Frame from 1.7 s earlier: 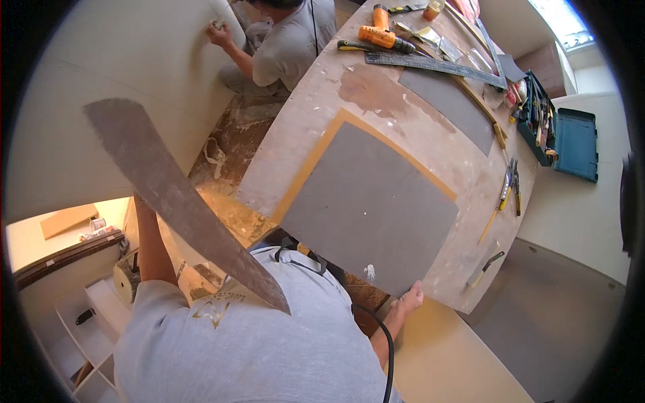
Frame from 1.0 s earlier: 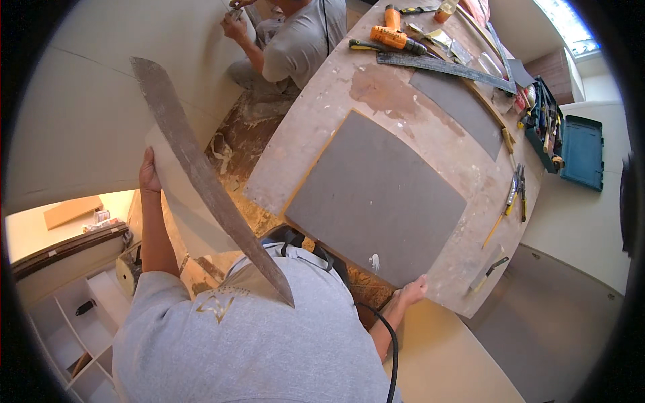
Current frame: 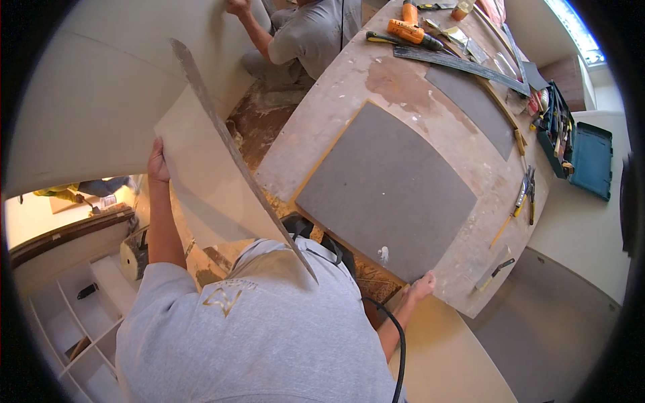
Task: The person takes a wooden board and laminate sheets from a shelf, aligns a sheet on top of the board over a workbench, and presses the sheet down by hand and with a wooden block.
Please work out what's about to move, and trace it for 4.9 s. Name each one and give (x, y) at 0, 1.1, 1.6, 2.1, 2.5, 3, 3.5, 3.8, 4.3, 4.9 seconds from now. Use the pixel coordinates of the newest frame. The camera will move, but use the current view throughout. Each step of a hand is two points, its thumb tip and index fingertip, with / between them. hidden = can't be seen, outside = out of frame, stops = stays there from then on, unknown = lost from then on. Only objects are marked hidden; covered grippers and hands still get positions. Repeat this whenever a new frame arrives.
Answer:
white laminate sheet: (210, 179) (224, 163) (227, 167) (244, 159) (393, 176) (390, 199) (385, 191) (388, 189) stops
left hand: (157, 137)/(172, 128) (167, 120)/(179, 113) (170, 121)/(182, 114) (173, 110)/(187, 105) (317, 62)/(320, 66) (358, 114)/(356, 116) (345, 115)/(342, 115) (345, 119)/(343, 116) (349, 121)/(347, 116) (348, 125)/(348, 120)
right hand: (432, 269)/(427, 267) (430, 270)/(425, 270) (429, 269)/(424, 268) (444, 272)/(439, 276) (500, 253)/(473, 225) (461, 263)/(464, 252) (458, 264)/(459, 250) (457, 259)/(455, 251) (457, 255)/(451, 249) (455, 253)/(448, 247)

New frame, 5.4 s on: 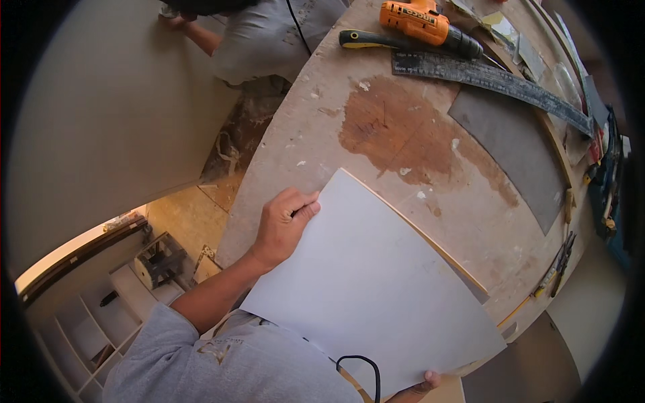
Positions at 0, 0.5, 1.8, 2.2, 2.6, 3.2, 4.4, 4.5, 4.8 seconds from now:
white laminate sheet: (363, 290) (366, 286) (366, 276) (369, 276) (368, 280) (365, 281) (374, 284) stops
left hand: (316, 204)/(317, 196) (316, 200)/(317, 189) (320, 200)/(325, 184) (319, 198)/(326, 174) (354, 180)/(357, 177) (350, 180)/(345, 170) (265, 288)/(261, 278) stops
right hand: (432, 365)/(436, 341) (433, 362)/(435, 340) (439, 347)/(435, 331) (434, 346)/(428, 327) (433, 344)/(426, 323) (434, 340)/(427, 325) (457, 325)/(450, 311) (459, 326)/(453, 312) (462, 327)/(457, 311)

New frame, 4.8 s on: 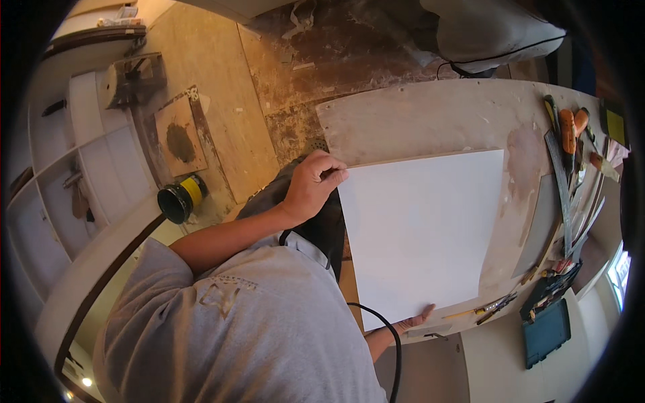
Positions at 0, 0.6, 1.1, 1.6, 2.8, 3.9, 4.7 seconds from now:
white laminate sheet: (421, 234) (423, 230) (422, 229) (438, 256) (449, 259) (430, 234) (423, 225)
left hand: (344, 172)/(343, 166) (333, 158)/(331, 157) (333, 144)/(337, 128) (479, 253)/(485, 250) (479, 257)/(483, 257) (464, 268)/(471, 266) (449, 160)/(448, 147)
right hand: (432, 303)/(427, 290) (431, 299)/(431, 283) (430, 285)/(427, 280) (419, 285)/(410, 289) (413, 290)/(406, 293) (419, 284)/(413, 286) (429, 289)/(425, 291)

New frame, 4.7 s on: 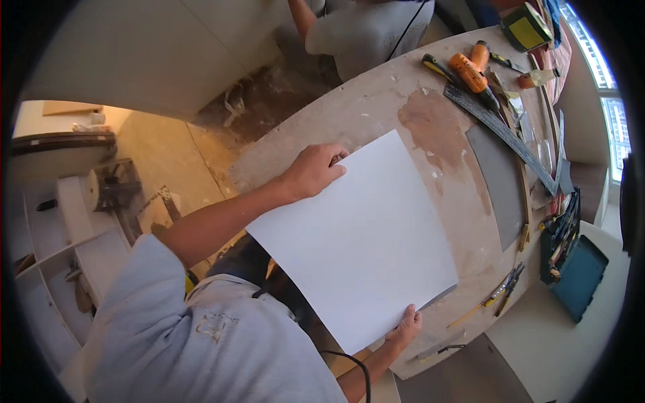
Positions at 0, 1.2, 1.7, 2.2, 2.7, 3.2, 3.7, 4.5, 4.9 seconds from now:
white laminate sheet: (363, 240) (367, 249) (364, 244) (363, 244) (374, 259) (383, 270) (377, 257) (369, 252) (364, 249)
gray laminate sheet with white paint spot: (439, 296) (439, 296) (439, 296) (439, 296) (439, 296) (439, 296) (407, 304) stops
left hand: (343, 167)/(341, 157) (272, 211)/(271, 207) (260, 213)/(258, 212) (256, 196)/(268, 177) (354, 229)/(400, 201) (375, 263)/(422, 229) (372, 270)/(422, 236) unknown
right hand: (413, 303)/(410, 306) (422, 309)/(423, 310) (423, 304)/(421, 302) (412, 290)/(405, 293) (406, 292)/(400, 295) (406, 297)/(401, 300) (377, 314)/(381, 311) (379, 319)/(379, 314) (385, 318)/(384, 313)

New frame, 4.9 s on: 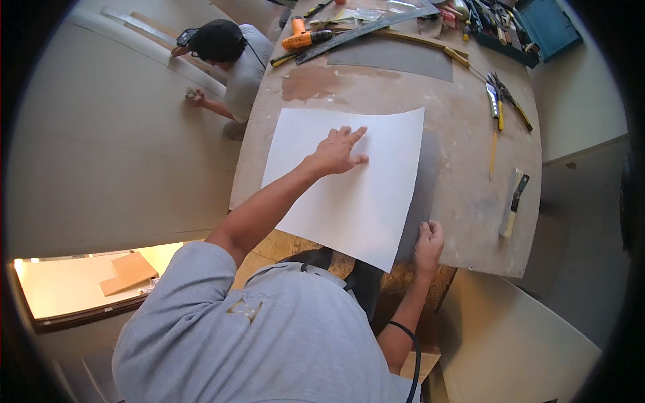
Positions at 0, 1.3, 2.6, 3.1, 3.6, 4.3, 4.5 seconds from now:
gray laminate sheet with white paint spot: (423, 191) (424, 198) (426, 224) (441, 219) (448, 217) (471, 212) (510, 207)
left hand: (366, 162)/(361, 127) (336, 110)/(334, 101) (290, 151)/(280, 133) (292, 149)/(281, 132) (298, 150)/(285, 130) (366, 135)/(354, 113) (373, 133)/(361, 112)
right hand: (423, 222)/(423, 221) (372, 246)/(379, 239) (349, 241)/(358, 230) (417, 263)/(419, 257) (419, 259)/(423, 255) (454, 290)/(457, 288) (499, 298)/(503, 290)

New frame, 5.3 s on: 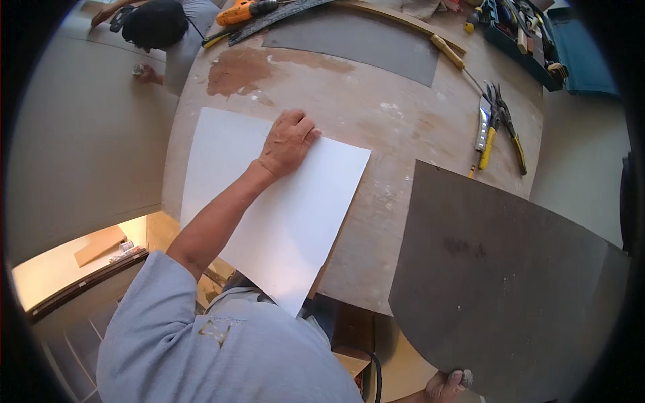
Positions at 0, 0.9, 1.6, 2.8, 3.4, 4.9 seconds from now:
gray laminate sheet with white paint spot: (499, 287) (495, 283) (524, 157) (465, 106) stops
left hand: (319, 133)/(312, 130) (364, 150)/(356, 145) (373, 154)/(362, 150) (226, 179)/(218, 152) (226, 193)/(216, 165) (212, 202)/(205, 177)
right hand: (456, 371)/(467, 359) (458, 376)/(474, 362) (537, 253)/(535, 241) (246, 136)/(272, 112) (225, 121)/(238, 93) (328, 238)/(364, 244)

